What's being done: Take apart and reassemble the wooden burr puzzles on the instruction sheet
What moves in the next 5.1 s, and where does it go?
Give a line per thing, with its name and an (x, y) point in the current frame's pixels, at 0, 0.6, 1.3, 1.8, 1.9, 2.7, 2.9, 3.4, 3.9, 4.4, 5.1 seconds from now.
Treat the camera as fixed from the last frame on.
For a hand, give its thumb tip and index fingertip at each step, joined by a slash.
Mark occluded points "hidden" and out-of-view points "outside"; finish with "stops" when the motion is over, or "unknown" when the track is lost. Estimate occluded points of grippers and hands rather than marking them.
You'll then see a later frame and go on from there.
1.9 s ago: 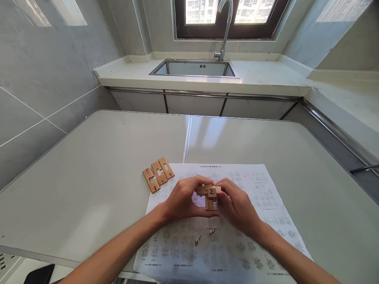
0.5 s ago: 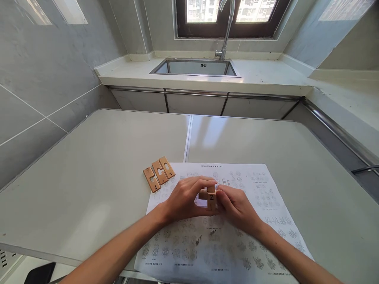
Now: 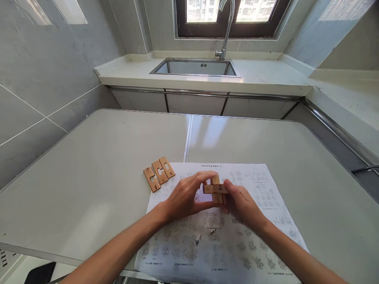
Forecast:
flat notched wooden slat: (152, 180) (152, 180) (147, 176) (155, 178) (155, 178) (178, 201) (195, 205) (188, 194) (182, 177) (205, 163) (209, 182)
flat notched wooden slat: (160, 173) (160, 173) (160, 173) (159, 173) (160, 173) (185, 195) (202, 200) (199, 185) stops
flat wooden slat with closed slot: (167, 167) (167, 167) (167, 168) (168, 169) (168, 170) (198, 197) (216, 203) (220, 198) (222, 190) (229, 175) (223, 181)
pale notched wooden burr block: (216, 189) (248, 161) (260, 163) (254, 162) stops
left hand: (219, 206)/(218, 177) (212, 193)/(214, 176) (188, 173)/(187, 164) (170, 180)/(159, 158) (171, 179)/(160, 158) (193, 207)/(190, 178) (210, 216)/(211, 182) (191, 205)/(192, 180) (184, 181)/(173, 183) (201, 163)/(198, 175) (206, 176)/(197, 189)
right hand: (223, 180)/(226, 208) (248, 162)/(244, 167) (264, 158)/(252, 165) (242, 168)/(239, 176) (240, 169)/(237, 178) (227, 177)/(226, 184) (216, 193)/(216, 184) (212, 209)/(209, 180) (212, 202)/(213, 173) (217, 191)/(227, 166) (212, 205)/(220, 172)

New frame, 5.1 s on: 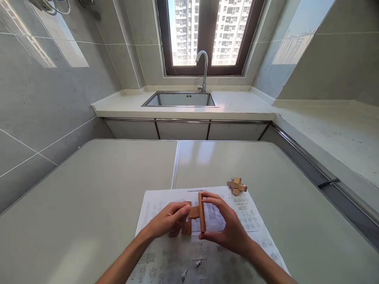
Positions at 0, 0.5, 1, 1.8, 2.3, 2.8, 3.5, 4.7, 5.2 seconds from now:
flat notched wooden slat: (193, 213) (193, 216) (196, 216) (200, 216) (200, 219) (198, 207) (185, 192) (189, 198) (193, 203)
flat notched wooden slat: (187, 221) (187, 221) (187, 221) (187, 221) (187, 221) (187, 221) (187, 222) (213, 195) (209, 200)
flat wooden slat with closed slot: (202, 213) (200, 216) (200, 217) (198, 219) (197, 224) (197, 209) (185, 191) (189, 194) (192, 198)
left hand: (191, 206)/(184, 220) (190, 209)/(183, 222) (192, 209)/(188, 224) (193, 212)/(190, 229) (193, 214)/(191, 233) (192, 206)/(196, 220) (185, 196)/(194, 197) (187, 198)/(195, 203) (193, 206)/(199, 210)
right hand: (198, 237)/(202, 203) (198, 244)/(199, 206) (200, 242)/(200, 207) (200, 249)/(198, 211) (200, 254)/(195, 213) (202, 236)/(200, 196) (189, 236)/(185, 203) (215, 193)/(214, 203) (211, 201)/(202, 200)

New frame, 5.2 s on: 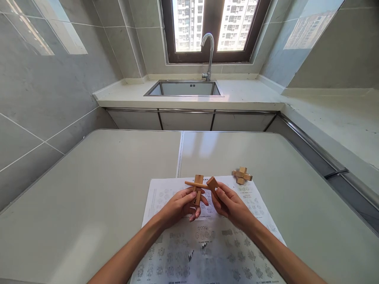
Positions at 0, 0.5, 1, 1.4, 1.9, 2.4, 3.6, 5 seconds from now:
flat notched wooden slat: (198, 189) (202, 195) (202, 196) (202, 195) (203, 200) (200, 196) (203, 193) (223, 172)
flat notched wooden slat: (214, 187) (211, 193) (211, 191) (211, 191) (209, 191) (202, 188) (200, 191) (223, 172)
flat wooden slat with closed slot: (197, 185) (198, 189) (198, 189) (198, 189) (199, 192) (200, 189) (205, 191) (223, 172)
left hand: (198, 192)/(204, 196) (200, 198)/(206, 204) (202, 197)/(208, 204) (203, 198)/(206, 205) (202, 201)/(207, 207) (198, 195)/(201, 206) (199, 201)/(201, 210) (192, 191)/(196, 199)
right hand: (216, 188)/(207, 187) (214, 193)/(206, 191) (214, 191)/(207, 191) (214, 191)/(208, 192) (214, 194)/(208, 193) (212, 193)/(207, 192) (211, 193)/(203, 195) (218, 186)/(216, 191)

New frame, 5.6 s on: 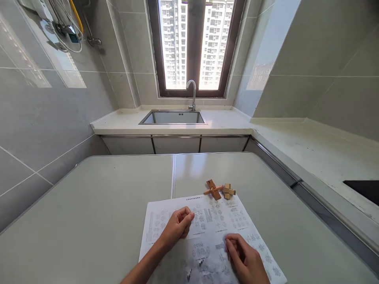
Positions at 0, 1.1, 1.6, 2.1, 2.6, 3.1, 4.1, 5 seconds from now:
pale notched wooden burr block: (227, 191) (227, 191) (227, 191) (227, 191) (227, 191) (227, 191) (193, 204) (198, 208)
left hand: (194, 213)/(187, 222) (162, 259)/(161, 237) (162, 247)/(162, 231) (161, 243)/(162, 230) (161, 243)/(162, 229) (161, 243)/(162, 230) (198, 216)/(198, 199) (197, 219)/(204, 204)
right hand: (226, 240)/(225, 246) (229, 241)/(226, 246) (228, 241)/(225, 247) (227, 243)/(225, 247) (226, 242)/(225, 250) (236, 197)/(238, 197) (202, 206)/(202, 209) (196, 216)/(198, 218)

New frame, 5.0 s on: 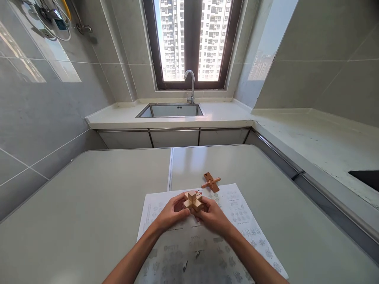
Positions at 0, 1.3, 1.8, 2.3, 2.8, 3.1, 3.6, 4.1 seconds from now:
pale notched wooden burr block: (193, 202) (192, 209) (190, 206) (193, 214) (193, 225) (194, 207) (193, 204) (190, 203)
left hand: (190, 213)/(199, 197) (194, 222)/(198, 204) (195, 219)/(195, 197) (192, 230)/(202, 206) (184, 242)/(209, 219) (184, 220)/(200, 195) (187, 207)/(196, 194) (176, 193)/(183, 184)
right hand: (190, 210)/(193, 212) (192, 218)/(192, 228) (189, 213)/(197, 223) (192, 225)/(193, 237) (201, 233)/(187, 241) (200, 209)/(199, 226) (198, 206)/(193, 219) (195, 204)/(192, 218)

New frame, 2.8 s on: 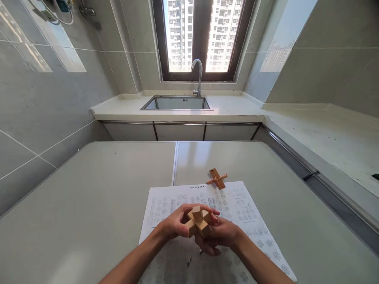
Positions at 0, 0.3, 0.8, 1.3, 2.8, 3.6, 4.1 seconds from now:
pale notched wooden burr block: (198, 221) (199, 202) (198, 199) (195, 198) (197, 199) (194, 202) (196, 203)
pale notched wooden burr block: hidden hidden hidden (185, 186) hidden (156, 191) (156, 191)
pale notched wooden burr block: hidden hidden hidden (193, 198) (195, 199) (187, 209) (181, 203)
left hand: (189, 238)/(215, 216) (190, 215)/(206, 190) (192, 203)/(201, 190) (180, 187)/(188, 178) (174, 197)/(178, 191) (189, 212)/(183, 216) (181, 205)/(175, 211)
right hand: (206, 230)/(192, 236) (206, 206)/(204, 222) (203, 202)/(197, 214) (201, 200)/(197, 214) (203, 202)/(199, 212) (196, 209)/(204, 216) (196, 209)/(204, 217)

